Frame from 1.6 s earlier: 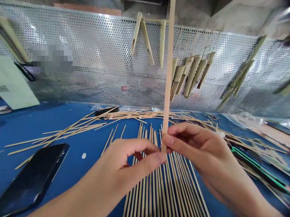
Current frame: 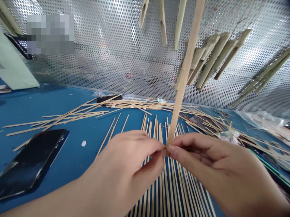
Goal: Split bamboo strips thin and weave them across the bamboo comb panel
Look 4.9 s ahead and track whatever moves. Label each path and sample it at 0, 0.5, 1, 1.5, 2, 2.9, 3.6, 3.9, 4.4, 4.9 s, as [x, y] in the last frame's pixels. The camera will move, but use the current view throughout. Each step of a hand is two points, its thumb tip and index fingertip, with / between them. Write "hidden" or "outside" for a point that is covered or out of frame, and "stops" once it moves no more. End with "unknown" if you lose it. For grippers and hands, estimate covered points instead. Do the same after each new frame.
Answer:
wide flat bamboo strip: [186, 69] [161, 73] [161, 74] [155, 83] [168, 82] [165, 85] [162, 84] [162, 93] [152, 102] [153, 98]
left hand: [162, 152]/[162, 166] [164, 141]/[168, 156] [166, 145]/[173, 158] [159, 149]/[159, 165] [161, 147]/[160, 162] [159, 153]/[159, 165] [162, 153]/[161, 165] [161, 144]/[165, 155] [155, 148]/[158, 156] [157, 148]/[159, 156]
right hand: [169, 149]/[167, 156] [168, 150]/[166, 157] [169, 152]/[163, 163] [172, 157]/[168, 169] [168, 155]/[166, 170] [171, 160]/[176, 174] [165, 160]/[173, 171] [162, 158]/[167, 171] [162, 154]/[165, 166] [158, 150]/[166, 167]

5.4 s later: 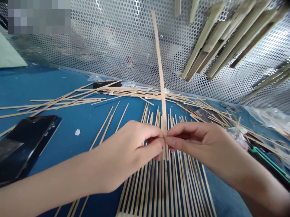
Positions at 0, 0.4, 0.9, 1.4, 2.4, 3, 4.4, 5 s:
wide flat bamboo strip: [162, 87] [173, 87] [162, 105] [167, 109] [167, 127] [166, 119] [165, 122] [170, 132]
left hand: [163, 139]/[161, 162] [158, 140]/[154, 156] [164, 130]/[169, 142] [162, 140]/[163, 150] [168, 139]/[164, 159] [167, 140]/[164, 160] [163, 146]/[162, 169] [168, 158]/[165, 176]
right hand: [164, 143]/[164, 142] [167, 146]/[168, 153] [170, 159]/[174, 164] [167, 158]/[185, 190] [160, 161]/[170, 195] [164, 171]/[178, 216] [167, 155]/[163, 191] [177, 141]/[177, 170]

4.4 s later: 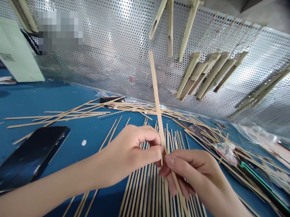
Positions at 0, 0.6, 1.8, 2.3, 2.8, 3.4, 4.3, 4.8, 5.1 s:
wide flat bamboo strip: [162, 134] [165, 141] [162, 139] [165, 145] [164, 144] [169, 144] hidden hidden hidden
left hand: [161, 150]/[160, 164] [164, 159]/[162, 171] [161, 149]/[158, 164] [165, 145]/[163, 159] [163, 148]/[159, 161] [165, 153]/[163, 165] unknown
right hand: [163, 155]/[161, 182] [168, 145]/[169, 165] [173, 153]/[175, 171] [164, 150]/[164, 168] [167, 153]/[172, 170] [173, 153]/[170, 167] unknown

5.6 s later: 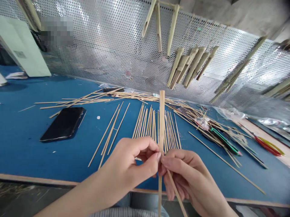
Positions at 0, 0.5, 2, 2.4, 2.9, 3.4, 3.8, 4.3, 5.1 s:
wide flat bamboo strip: [161, 152] [159, 148] [160, 149] [160, 148] [159, 147] [160, 149] [160, 147] [159, 149] [157, 147]
left hand: [160, 156]/[162, 169] [158, 150]/[158, 165] [156, 146]/[157, 157] [158, 147]/[156, 160] [157, 144]/[155, 158] [157, 146]/[155, 160] [158, 146]/[160, 160] [156, 149]/[153, 163] [155, 139]/[157, 153]
right hand: [161, 157]/[164, 181] [162, 153]/[161, 172] [162, 145]/[162, 160] [162, 143]/[159, 157] [159, 145]/[159, 162] [160, 147]/[160, 166] [160, 146]/[161, 165] [160, 147]/[160, 165] [164, 141]/[166, 158]

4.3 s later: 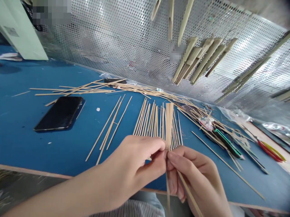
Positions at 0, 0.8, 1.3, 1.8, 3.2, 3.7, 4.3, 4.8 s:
wide flat bamboo strip: [167, 154] [164, 151] [174, 157] [158, 161] [149, 160] [146, 165] [147, 159] [142, 168]
left hand: [163, 153]/[160, 169] [163, 142]/[165, 158] [173, 148]/[172, 164] [167, 122]/[164, 122] [160, 123]/[159, 129] [153, 124]/[155, 131] [152, 123]/[154, 126] [155, 123]/[156, 127]
right hand: [168, 151]/[168, 173] [173, 145]/[174, 164] [171, 112]/[168, 117] [169, 122]/[162, 122] [166, 126]/[159, 125] [163, 128]/[156, 131] [161, 129]/[155, 133] [164, 127]/[157, 131]

